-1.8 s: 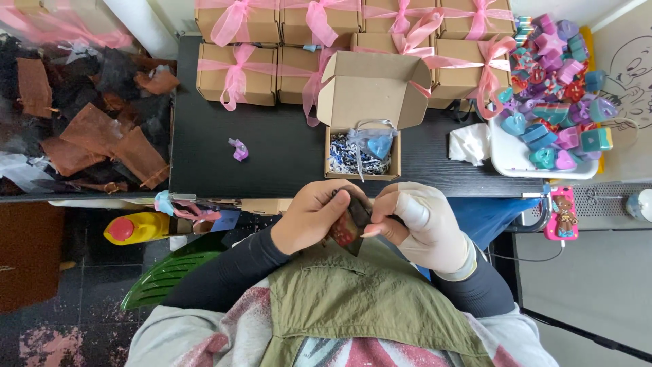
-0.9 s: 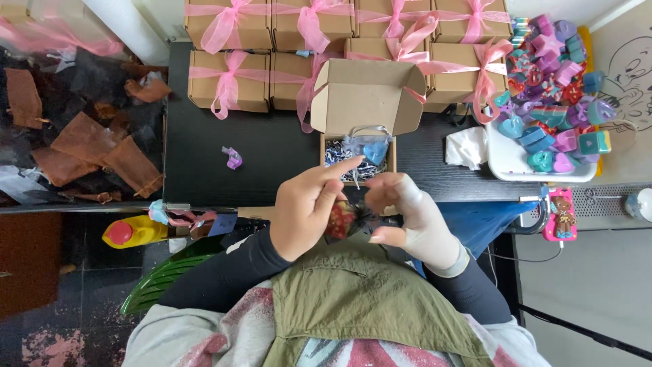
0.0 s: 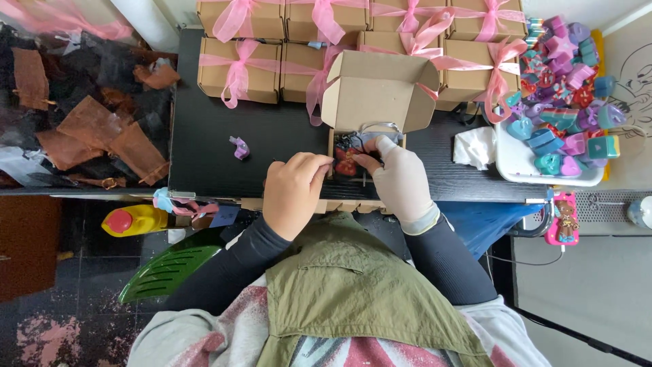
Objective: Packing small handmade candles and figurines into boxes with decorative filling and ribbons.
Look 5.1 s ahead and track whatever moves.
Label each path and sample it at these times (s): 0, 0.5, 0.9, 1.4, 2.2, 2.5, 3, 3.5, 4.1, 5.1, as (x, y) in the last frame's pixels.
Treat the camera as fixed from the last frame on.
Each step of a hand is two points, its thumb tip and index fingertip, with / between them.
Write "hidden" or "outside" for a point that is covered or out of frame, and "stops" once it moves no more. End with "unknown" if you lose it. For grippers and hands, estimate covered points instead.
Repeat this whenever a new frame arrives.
small purple figurine candle: (239, 148) (239, 148) (239, 148) (239, 148) (366, 210) (391, 206) (363, 245) (353, 224) (363, 221) (400, 234)
brown organza pouch: hidden hidden hidden (181, 185) (277, 188) (320, 190) (321, 184) (322, 178) (336, 194) (362, 210)
left hand: (326, 167)/(329, 162) (327, 168)/(332, 161) (294, 171)/(295, 157) (262, 161)/(224, 125) (367, 225)/(376, 188) (338, 202)/(339, 144) (303, 171)/(294, 127) (304, 166)/(293, 131) (298, 167)/(295, 140) (364, 254)/(353, 200)
right hand: (357, 156)/(369, 153) (346, 165)/(356, 142) (348, 167)/(350, 142) (383, 180)/(393, 160) (376, 220)/(355, 175) (386, 225)/(391, 204) (368, 264)/(372, 246) (355, 242)/(362, 230) (357, 234)/(369, 221) (402, 259)/(411, 232)

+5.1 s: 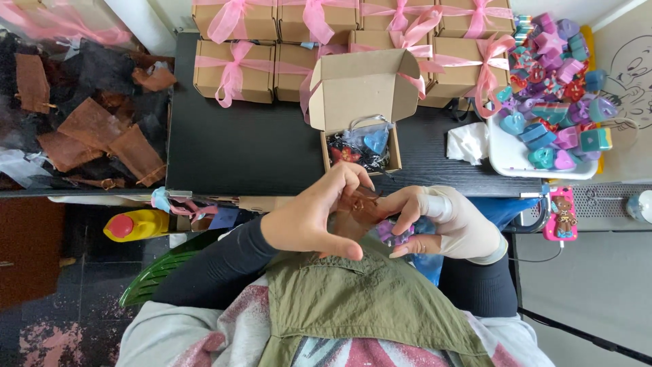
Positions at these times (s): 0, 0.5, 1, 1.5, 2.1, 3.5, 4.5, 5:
small purple figurine candle: (392, 233) (396, 245) (375, 204) (361, 206) (344, 209) (344, 212) (373, 160) (378, 169)
brown organza pouch: (357, 211) (354, 218) (353, 207) (355, 204) (358, 202) (358, 210) (374, 164) (381, 170)
left hand: (359, 254)/(347, 201) (359, 253)/(383, 209) (344, 216)/(355, 187) (362, 221)/(359, 188) (369, 234)/(365, 209) (351, 167)/(355, 174) (343, 164)/(342, 160) (368, 180)/(371, 148)
right hand: (397, 259)/(405, 232) (400, 271)/(406, 252) (376, 230)/(385, 206) (365, 209)/(362, 193) (368, 228)/(377, 210) (349, 243)/(348, 191) (381, 178)/(388, 163) (388, 180)/(394, 170)

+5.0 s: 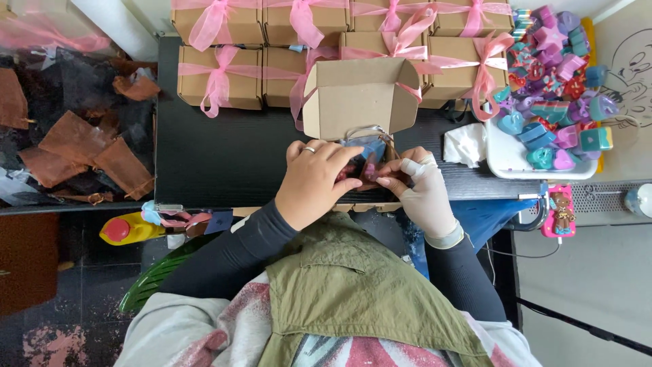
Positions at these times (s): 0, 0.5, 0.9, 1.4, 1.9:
small purple figurine candle: (369, 170) (357, 171) (350, 166) hidden hidden
brown organza pouch: (372, 171) (360, 170) (353, 166) (365, 165) (358, 164)
open cardboard box with shredded filling: (354, 158) (343, 157) stops
left hand: (358, 182)/(360, 150) (338, 166)/(335, 156) (335, 162)/(335, 147) (345, 168)/(349, 168) (343, 166)/(346, 173)
right hand: (379, 181)/(385, 171) (367, 182)/(370, 170) (359, 172)/(361, 162) (364, 178)/(384, 153) (369, 171)/(373, 164)

